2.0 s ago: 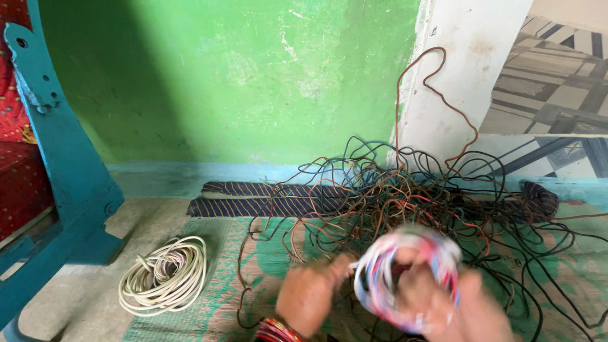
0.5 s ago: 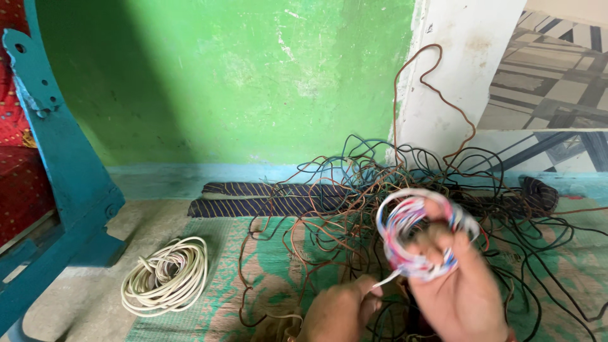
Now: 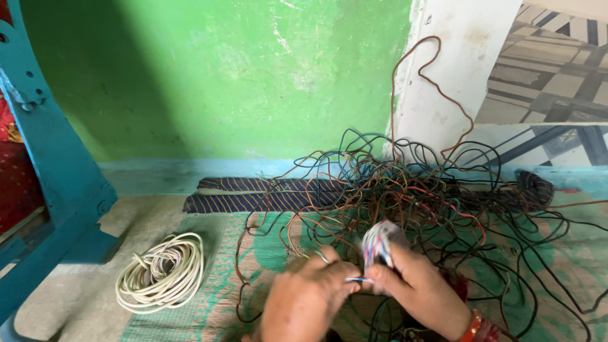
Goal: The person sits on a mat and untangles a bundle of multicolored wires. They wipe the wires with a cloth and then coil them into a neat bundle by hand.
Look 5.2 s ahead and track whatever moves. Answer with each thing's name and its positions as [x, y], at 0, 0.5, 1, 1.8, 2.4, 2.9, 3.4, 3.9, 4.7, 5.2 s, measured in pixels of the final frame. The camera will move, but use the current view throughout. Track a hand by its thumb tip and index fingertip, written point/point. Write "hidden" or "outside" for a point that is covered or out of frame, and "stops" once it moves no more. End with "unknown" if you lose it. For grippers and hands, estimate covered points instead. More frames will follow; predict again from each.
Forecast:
red, white and blue wire coil: [382, 252] [380, 298] [390, 301] [387, 292] [372, 295] [355, 292] [330, 286] [320, 274] [313, 278] [299, 297]
left hand: [355, 292]/[357, 272] [345, 286]/[365, 268] [367, 330]/[372, 306] [362, 279]/[364, 278] [355, 293]/[358, 277] [335, 307]/[342, 277] [325, 314]/[327, 281] [316, 284]/[291, 250] [265, 264]/[284, 264] [271, 267]/[287, 281]
right hand: [377, 269]/[371, 257] [416, 302]/[374, 302] [431, 309]/[398, 316] [400, 261]/[377, 258] [388, 269]/[372, 260] [358, 279]/[358, 261] [332, 271]/[333, 258] [322, 257]/[323, 260] [313, 268]/[318, 256] [290, 295]/[298, 273]

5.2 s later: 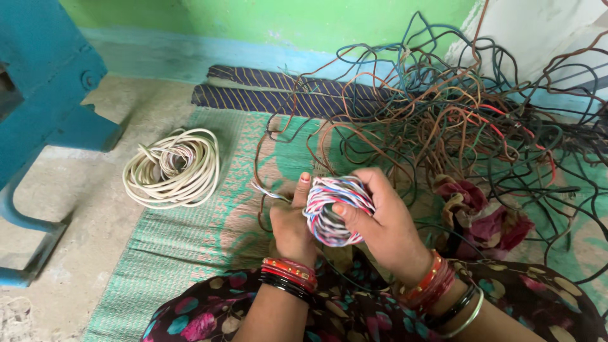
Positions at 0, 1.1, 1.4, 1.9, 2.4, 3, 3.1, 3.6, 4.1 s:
red, white and blue wire coil: [339, 210] [347, 194] [350, 194] [351, 199] [361, 197] [355, 213] [351, 214] [348, 217] [356, 209]
left hand: [307, 178]/[320, 195] [303, 191]/[339, 182] [335, 195]/[344, 189] [346, 211]/[339, 190] [352, 209]/[336, 164] [346, 201]/[334, 203] [327, 190]/[328, 204] [315, 182]/[304, 194] [357, 210]/[346, 190]
right hand: [339, 205]/[347, 184] [345, 187]/[356, 166] [349, 186]/[359, 168] [350, 187]/[350, 177] [361, 182]/[361, 179] [355, 199]/[352, 194] [352, 199]/[350, 195] [348, 204]/[348, 193] [357, 195]/[355, 187]

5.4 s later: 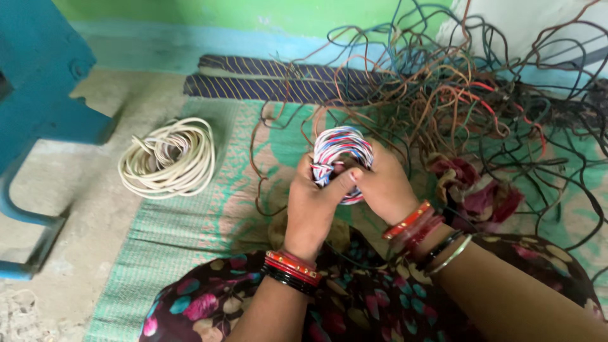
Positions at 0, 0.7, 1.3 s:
red, white and blue wire coil: [342, 163] [357, 184] [360, 175]
left hand: [353, 170]/[339, 158] [369, 182]/[361, 170] [362, 183]/[361, 177]
right hand: [342, 164]/[344, 147] [359, 176]/[356, 160] [360, 167]/[357, 154]

